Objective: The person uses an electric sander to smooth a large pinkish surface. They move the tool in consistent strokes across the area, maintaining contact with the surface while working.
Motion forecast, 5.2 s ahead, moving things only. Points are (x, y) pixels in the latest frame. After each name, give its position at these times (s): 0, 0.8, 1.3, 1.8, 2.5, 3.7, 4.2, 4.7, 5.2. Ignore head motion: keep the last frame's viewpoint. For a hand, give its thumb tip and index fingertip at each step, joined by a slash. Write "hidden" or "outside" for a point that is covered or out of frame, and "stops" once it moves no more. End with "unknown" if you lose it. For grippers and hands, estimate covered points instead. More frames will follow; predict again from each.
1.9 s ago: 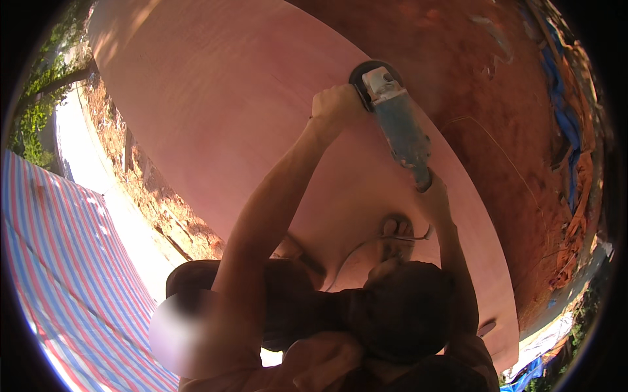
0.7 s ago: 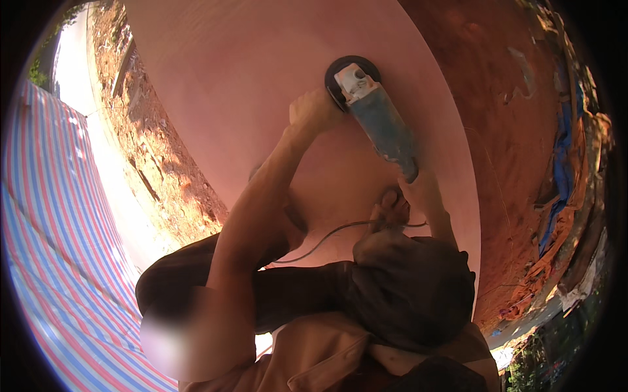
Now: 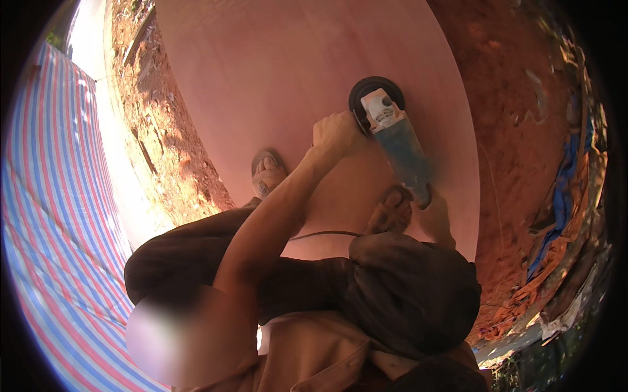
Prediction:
blue-grey electric sander: (395, 140) (360, 106) (385, 69) (375, 52) (371, 49) (379, 61) (385, 35) (322, 55) (372, 51)
left hand: (366, 131)/(354, 131) (325, 98)/(316, 101) (347, 59)/(333, 57) (332, 42)/(327, 42) (332, 38)/(325, 38) (341, 47)/(329, 51) (340, 24)/(333, 25) (296, 48)/(279, 59) (340, 36)/(319, 44)
right hand: (415, 199)/(422, 181) (393, 167)/(398, 150) (397, 145)/(404, 134) (388, 128)/(395, 116) (389, 123)/(396, 112) (393, 136)/(398, 123) (396, 114)/(398, 104) (361, 120)/(362, 109) (386, 126)/(393, 115)

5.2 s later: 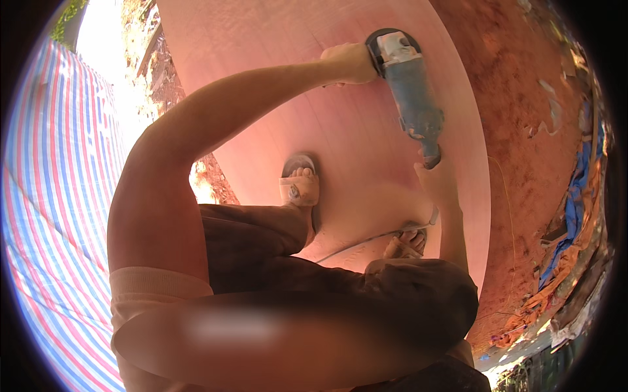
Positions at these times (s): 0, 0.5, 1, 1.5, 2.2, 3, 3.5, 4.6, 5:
blue-grey electric sander: (408, 88) (388, 114) (432, 119) (343, 92) (407, 67) (293, 111) (400, 62) (278, 131) (394, 69)
left hand: (378, 72)/(356, 78) (359, 102)/(341, 108) (393, 98)/(385, 99) (308, 94)/(302, 95) (366, 55)/(363, 55) (270, 114)/(266, 123) (358, 53)/(356, 54) (257, 142)/(257, 148) (350, 64)/(349, 64)
right hand: (419, 163)/(424, 152) (407, 180)/(415, 164) (428, 186)/(433, 174) (378, 158)/(383, 142) (412, 148)/(416, 139) (346, 157)/(348, 140) (411, 143)/(416, 132) (328, 163)/(330, 147) (409, 140)/(434, 121)

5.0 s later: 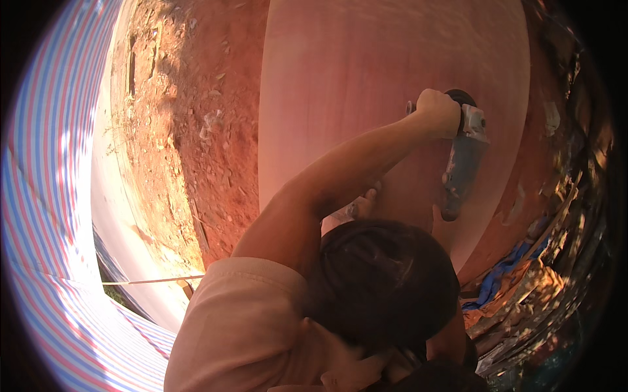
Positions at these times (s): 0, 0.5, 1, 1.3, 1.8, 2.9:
blue-grey electric sander: (464, 154) (385, 125) (357, 116) (431, 131) (338, 97) (333, 98)
left hand: (442, 127)/(438, 124) (351, 111)/(343, 111) (326, 100)/(316, 104) (403, 103)/(396, 102) (314, 81)/(301, 83) (301, 90)/(291, 90)
right hand: (435, 203)/(457, 200) (399, 190)/(408, 177) (375, 178)/(381, 166) (415, 190)/(423, 183) (365, 166)/(372, 155) (346, 171)/(344, 183)

